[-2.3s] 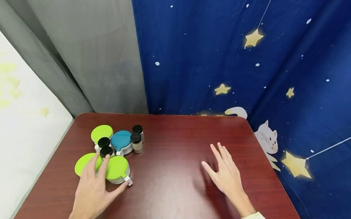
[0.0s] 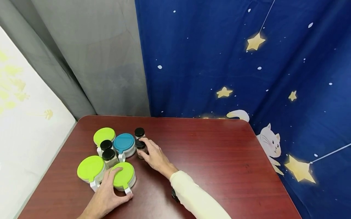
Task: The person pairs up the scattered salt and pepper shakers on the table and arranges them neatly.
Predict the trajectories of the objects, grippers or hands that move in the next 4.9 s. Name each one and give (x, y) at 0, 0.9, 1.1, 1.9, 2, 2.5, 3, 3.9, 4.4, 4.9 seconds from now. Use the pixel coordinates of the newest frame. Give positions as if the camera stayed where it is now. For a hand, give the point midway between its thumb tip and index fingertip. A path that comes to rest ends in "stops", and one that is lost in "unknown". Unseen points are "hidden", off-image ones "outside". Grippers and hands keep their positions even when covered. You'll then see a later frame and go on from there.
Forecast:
green-lidded seasoning jar: (124, 176) (141, 169) (149, 168) (174, 164) (178, 164) (196, 154) (209, 146) stops
black-capped glass shaker: (141, 149) (162, 158) (173, 159) (203, 159) (206, 159) (221, 154) (224, 146) stops
left hand: (124, 182) (141, 175) (149, 174) (173, 171) (178, 170) (196, 160) (208, 152) (210, 150) (209, 145) (194, 139)
right hand: (135, 145) (158, 156) (169, 157) (199, 158) (203, 158) (219, 152) (223, 144) (222, 142) (226, 137) (214, 137)

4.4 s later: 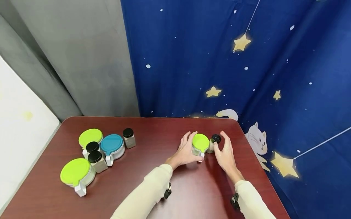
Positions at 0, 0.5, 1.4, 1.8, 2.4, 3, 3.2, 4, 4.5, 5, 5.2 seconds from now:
blue-lidded seasoning jar: (113, 147) (113, 147) (113, 147) (113, 147) (114, 145) (115, 146) (115, 147) (116, 148) (122, 149) (130, 148) (135, 149)
black-capped glass shaker: (129, 138) (129, 138) (129, 138) (129, 138) (129, 138) (131, 139) (132, 140) (133, 144) (137, 145) (144, 145) (149, 145)
left hand: (198, 145) (184, 138) (130, 133) (118, 142) (112, 150) (114, 150) (115, 149) (116, 151) (122, 150) (130, 151) (135, 150)
right hand: (216, 136) (203, 137) (170, 134) (153, 133) (132, 136) (127, 139) (129, 140) (128, 142) (131, 142) (138, 142) (143, 142)

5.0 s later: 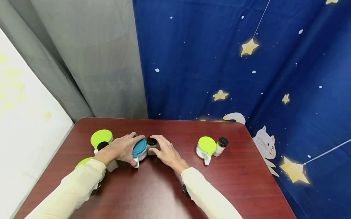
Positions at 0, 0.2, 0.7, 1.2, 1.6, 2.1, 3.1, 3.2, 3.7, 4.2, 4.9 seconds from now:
blue-lidded seasoning jar: (139, 149) (144, 150) (154, 148) (161, 148) (163, 148) (162, 149) (163, 147) stops
black-capped glass shaker: (152, 146) (157, 146) (167, 145) (174, 146) stops
left hand: (138, 152) (143, 151) (154, 150) (161, 150) (163, 151) (163, 150) (164, 148) (164, 148) (164, 140) (143, 135) (85, 159)
right hand: (146, 143) (151, 144) (162, 142) (169, 143) (171, 144) (171, 145) (171, 143) (171, 143) (171, 139) (157, 141) (121, 156)

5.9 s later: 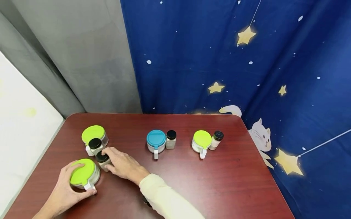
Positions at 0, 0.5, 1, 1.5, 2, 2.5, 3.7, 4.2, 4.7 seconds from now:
green-lidded seasoning jar: (85, 174) (86, 174) (88, 176) (93, 176) (101, 173) (118, 174) (178, 177) (205, 178) (212, 179)
black-capped glass shaker: (104, 161) (105, 162) (108, 164) (111, 166) (119, 166) (136, 169) (195, 174) (221, 175) (228, 175)
left hand: (86, 179) (86, 179) (90, 180) (94, 180) (103, 179) (120, 182) (181, 186) (208, 187) (215, 187)
right hand: (99, 161) (99, 161) (101, 162) (105, 163) (114, 163) (132, 166) (191, 173) (218, 176) (226, 175)

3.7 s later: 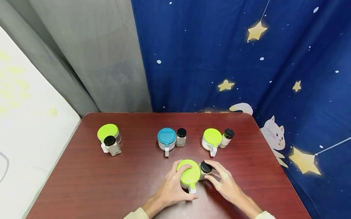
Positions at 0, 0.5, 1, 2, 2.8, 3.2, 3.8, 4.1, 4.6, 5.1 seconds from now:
green-lidded seasoning jar: (189, 174) (215, 176) (223, 177) stops
black-capped glass shaker: (205, 170) (232, 173) (239, 172) stops
left hand: (192, 183) (219, 185) (226, 185) (220, 177) (185, 197) (156, 195) (96, 151) (91, 137) (101, 135) (102, 139)
right hand: (202, 170) (229, 173) (237, 173) (243, 172) (208, 191) (169, 206) (130, 187) (113, 169) (106, 147) (108, 149)

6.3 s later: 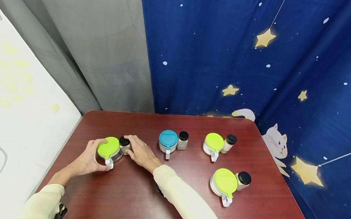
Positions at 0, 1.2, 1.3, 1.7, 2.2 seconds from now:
green-lidded seasoning jar: (110, 150) (123, 159) (127, 162) (146, 172) (165, 174)
black-capped glass shaker: (125, 145) (140, 157) (145, 160) (165, 171) (183, 173)
left hand: (106, 155) (123, 164) (127, 168) (147, 177) (166, 181)
right hand: (121, 144) (136, 155) (140, 159) (160, 170) (179, 173)

